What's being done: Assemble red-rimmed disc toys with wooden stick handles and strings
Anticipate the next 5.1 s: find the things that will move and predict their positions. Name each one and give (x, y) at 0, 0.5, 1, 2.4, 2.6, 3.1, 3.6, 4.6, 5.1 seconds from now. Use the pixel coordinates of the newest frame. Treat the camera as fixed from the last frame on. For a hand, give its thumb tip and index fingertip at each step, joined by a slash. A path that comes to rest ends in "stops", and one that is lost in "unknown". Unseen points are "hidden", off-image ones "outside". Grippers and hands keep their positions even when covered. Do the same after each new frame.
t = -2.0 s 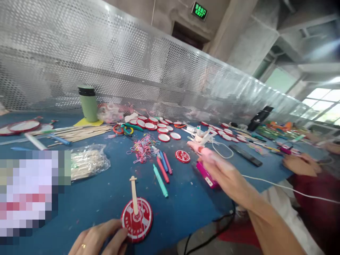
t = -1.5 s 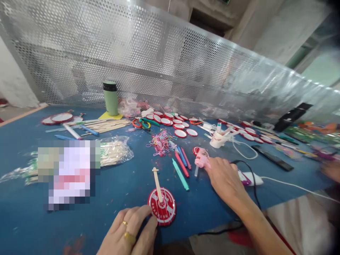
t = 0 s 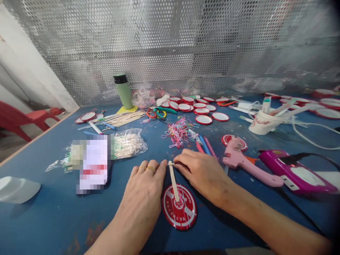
red-rimmed disc toy with wooden stick handle: (179, 206) (180, 206) (180, 206) (180, 206) (180, 206) (183, 207) (183, 205) (180, 189) (176, 198)
left hand: (154, 177)/(165, 161) (156, 177)/(167, 163) (157, 177)/(169, 163) (157, 177)/(167, 163) (157, 177)/(167, 164) (188, 221)/(173, 176) (181, 211)/(174, 172) (167, 190)/(178, 173) unknown
right hand: (176, 164)/(175, 166) (175, 164)/(175, 166) (176, 167)/(172, 167) (176, 167)/(171, 167) (175, 168)/(170, 167) (184, 160)/(178, 160) (194, 159)/(187, 155) (193, 182)/(190, 181) (183, 182)/(182, 184)

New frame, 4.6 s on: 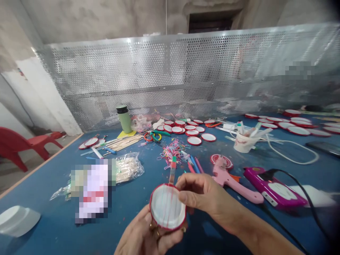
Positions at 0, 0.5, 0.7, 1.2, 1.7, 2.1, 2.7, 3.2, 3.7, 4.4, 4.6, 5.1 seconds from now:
red-rimmed disc toy with wooden stick handle: (168, 207) (165, 216) (170, 222) (170, 224) (170, 224) (170, 224) (160, 209) (160, 203) (156, 212) (156, 207) (156, 204) (160, 213)
right hand: (175, 197)/(176, 198) (168, 199)/(171, 203) (173, 172)/(172, 184) (164, 172)/(169, 184) (164, 174)/(169, 183) (163, 174)/(168, 184) (168, 173)/(168, 185) (163, 193)/(160, 202) (159, 197)/(159, 209) (161, 192)/(160, 205) (160, 190)/(158, 201) (161, 180)/(163, 193)

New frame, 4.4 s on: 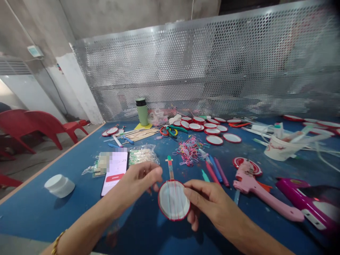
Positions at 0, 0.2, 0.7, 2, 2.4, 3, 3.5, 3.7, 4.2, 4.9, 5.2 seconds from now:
red-rimmed disc toy with wooden stick handle: (174, 200) (174, 197) (178, 207) (174, 209) (172, 207) (175, 208) (176, 212) (176, 214) (176, 213) (178, 198) (180, 205)
left hand: (166, 166)/(164, 176) (167, 186)/(165, 196) (174, 192)/(170, 202) (173, 192)/(168, 202) (171, 191)/(166, 200) (172, 191)/(168, 202) (172, 195)/(168, 205) (172, 194)/(169, 206) (172, 192)/(169, 206) (170, 182)/(169, 193) (173, 158)/(172, 158)
right hand: (181, 187)/(177, 199) (180, 185)/(175, 194) (182, 175)/(180, 189) (285, 136)/(279, 146) unknown

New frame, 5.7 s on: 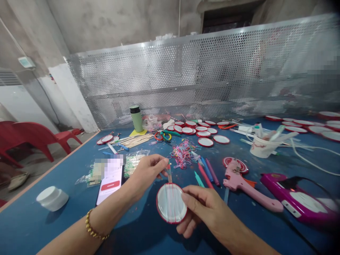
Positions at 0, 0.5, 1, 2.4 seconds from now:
red-rimmed disc toy with wooden stick handle: (172, 203) (171, 204) (171, 204) (173, 187)
left hand: (172, 159)/(170, 169) (174, 161)/(171, 171) (173, 162)/(170, 172) (169, 181)/(164, 197)
right hand: (178, 192)/(174, 205) (178, 192)/(175, 206) (177, 193)/(175, 207) (188, 182)/(182, 179)

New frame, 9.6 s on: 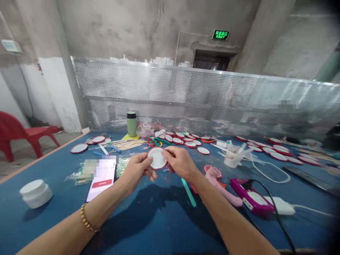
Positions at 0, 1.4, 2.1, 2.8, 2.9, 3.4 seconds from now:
red-rimmed white disc: (157, 158) (157, 176) (161, 180) (163, 182) (164, 182) (159, 180)
left hand: (159, 157)/(156, 163) (155, 175)/(156, 170) (161, 180)/(160, 172) (159, 178)/(162, 171) (160, 175)/(162, 170) (162, 169)/(161, 169)
right hand: (167, 147)/(165, 152) (172, 168)/(170, 168) (171, 163)/(172, 165) (164, 164)/(165, 166) (163, 165)/(164, 167) (159, 165)/(158, 163)

